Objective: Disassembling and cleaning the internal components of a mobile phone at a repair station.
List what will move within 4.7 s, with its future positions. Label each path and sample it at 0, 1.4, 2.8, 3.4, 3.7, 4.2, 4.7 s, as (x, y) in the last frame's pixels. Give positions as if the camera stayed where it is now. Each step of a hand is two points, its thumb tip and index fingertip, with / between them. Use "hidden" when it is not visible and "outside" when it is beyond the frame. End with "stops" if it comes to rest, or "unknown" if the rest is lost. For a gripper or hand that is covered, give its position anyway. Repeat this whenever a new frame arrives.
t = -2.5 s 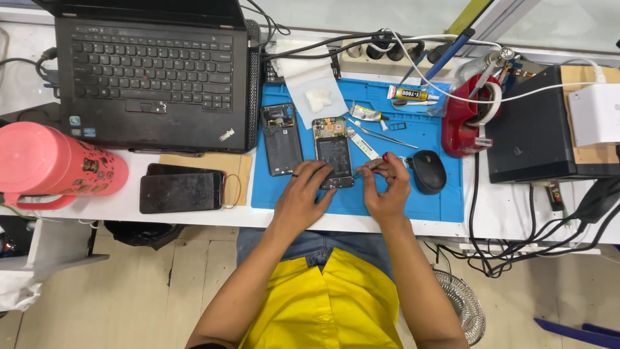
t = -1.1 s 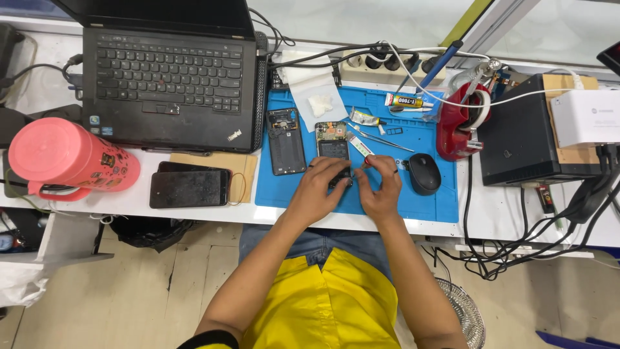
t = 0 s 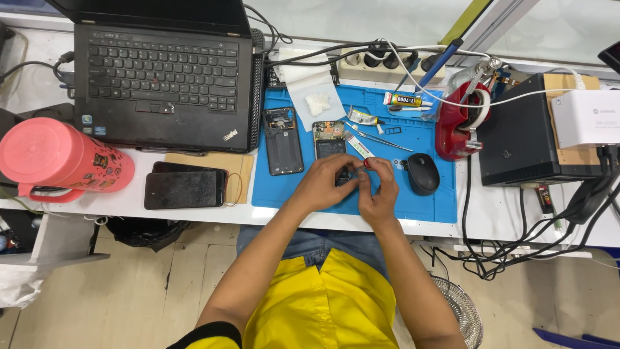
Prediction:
silver precision screwdriver with red cap: (358, 168) (359, 168) (373, 158) (368, 164) (367, 165) (371, 164) (372, 164)
left hand: (357, 179)/(358, 170) (330, 174)/(333, 166) (330, 170)/(331, 165) (331, 171)/(333, 164) (327, 168)/(330, 162) (313, 109)/(314, 92) (306, 96)/(304, 92)
right hand: (363, 172)/(367, 162) (363, 172)/(371, 156) (375, 162)/(392, 138) (368, 168)/(389, 147) (367, 170)/(386, 150) (372, 167)/(392, 148) (372, 167)/(393, 148)

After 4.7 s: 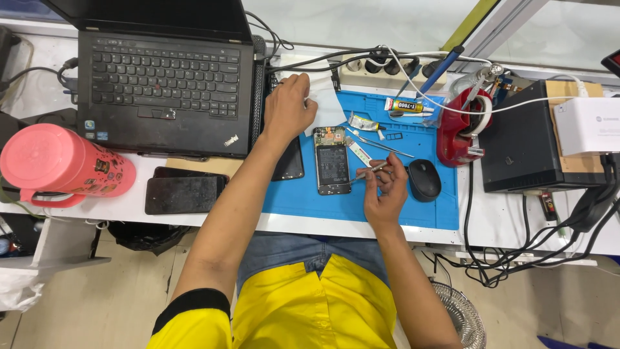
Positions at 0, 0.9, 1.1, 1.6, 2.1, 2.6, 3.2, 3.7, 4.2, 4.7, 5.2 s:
flat white wiping cloth: (322, 91) (318, 87) (313, 78) (316, 80) (314, 79) (316, 76) (314, 80) (313, 77) (316, 75) (298, 73) (289, 75)
left hand: (307, 101)/(305, 98) (302, 107)/(303, 107) (292, 80)/(297, 77) (298, 89)/(296, 88) (294, 82)/(294, 76) (300, 89)/(299, 82) (303, 88)/(305, 69) (308, 100)/(310, 96) (300, 85)/(303, 80) (300, 93)/(309, 78) (307, 99)/(307, 75)

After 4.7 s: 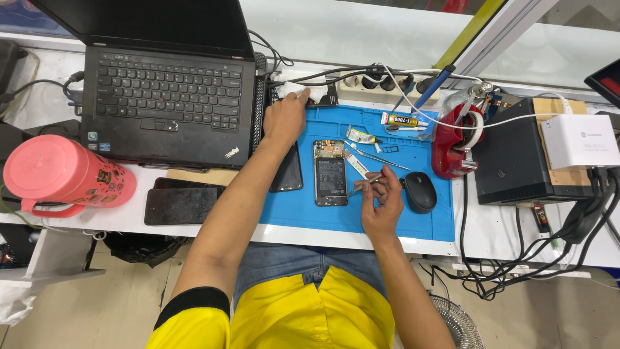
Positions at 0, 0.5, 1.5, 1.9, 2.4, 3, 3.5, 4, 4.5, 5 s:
silver precision screwdriver with red cap: (370, 180) (370, 183) (369, 179) (370, 182) (364, 185) (360, 183) (363, 186) (377, 185) (385, 179) (382, 179)
crumpled white tissue wad: hidden hidden (317, 104) (304, 111) stops
left hand: (298, 108)/(307, 93) (305, 113)/(305, 91) (321, 104)/(323, 90) (305, 107)/(302, 90) (326, 191)/(326, 187) (337, 195)/(335, 189) (334, 197)/(335, 194) (338, 179)/(337, 176) (348, 180)/(350, 169) (347, 182)/(348, 181)
right hand: (370, 185)/(387, 166) (370, 185)/(386, 166) (369, 184)/(385, 166) (369, 185)/(386, 166) (364, 187)/(383, 171) (362, 185)/(384, 168) (363, 188)/(386, 173) (379, 188)/(406, 179) (387, 180)/(416, 171) (384, 180)/(411, 171)

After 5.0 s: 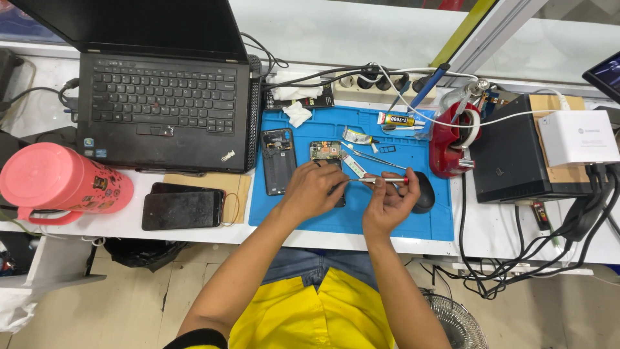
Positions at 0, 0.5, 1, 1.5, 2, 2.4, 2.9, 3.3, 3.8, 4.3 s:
silver precision screwdriver with red cap: (381, 180) (379, 179) (375, 181) (351, 190) (341, 190) (339, 193) (342, 192) (340, 191) (344, 189) (359, 182)
left hand: (346, 184)/(346, 183) (320, 128)/(322, 127) (315, 142)/(318, 138) (324, 204)/(321, 195) stops
right hand: (382, 181)/(409, 171) (380, 182)/(406, 171) (375, 183)/(400, 169) (353, 190)/(366, 176) (339, 193)/(346, 177) (335, 197)/(346, 177) (345, 195)/(348, 178) (342, 196)/(346, 178) (341, 194)/(351, 177) (356, 185)/(380, 162)

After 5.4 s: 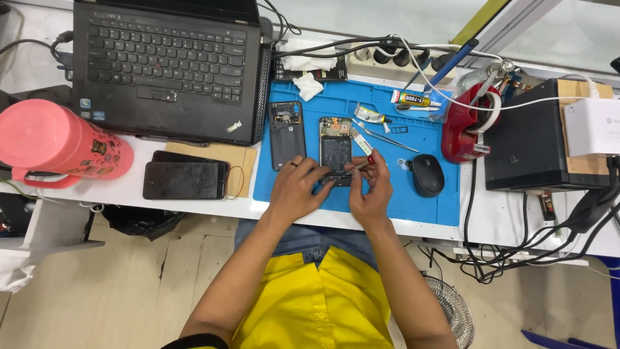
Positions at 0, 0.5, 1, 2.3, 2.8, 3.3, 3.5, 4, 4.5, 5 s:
silver precision screwdriver with red cap: (358, 167) (358, 168) (355, 168) (364, 157) (368, 157) (367, 160) (379, 158) (380, 157) (358, 167) (350, 169)
left hand: (332, 180)/(328, 172) (331, 181)/(328, 172) (332, 181)/(328, 172) (331, 182)/(329, 171) (332, 179)/(332, 171) (339, 176)/(340, 175) (338, 158)/(339, 157) (334, 104)/(336, 103) (323, 167)/(323, 162) (322, 183)/(322, 182)
right hand: (359, 172)/(377, 151) (358, 173)/(375, 152) (357, 173)/(371, 153) (364, 162)/(385, 136) (367, 160)/(390, 135) (365, 164)/(391, 139) (374, 162)/(404, 141) (376, 162)/(406, 142) (353, 171)/(375, 152) (349, 174)/(366, 155)

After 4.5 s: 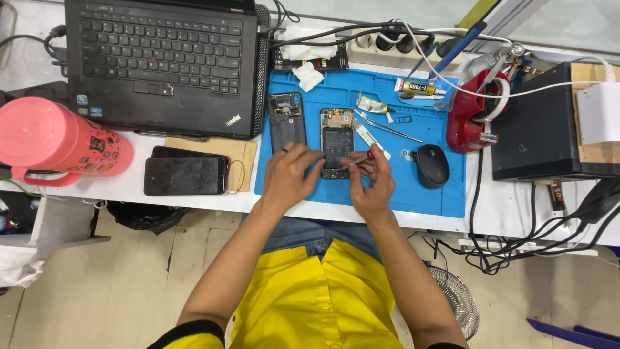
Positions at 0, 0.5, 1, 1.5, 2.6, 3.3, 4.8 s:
silver precision screwdriver with red cap: (359, 160) (351, 162) (343, 163) (340, 167) (343, 166) (349, 160) (358, 155)
left hand: (323, 160)/(323, 155) (322, 178)/(323, 177) stops
right hand: (354, 164)/(376, 144) (350, 167)/(368, 148) (341, 167)/(349, 149) (339, 171)/(347, 153) (340, 168)/(350, 150) (346, 166)/(360, 146) (361, 153)/(374, 132)

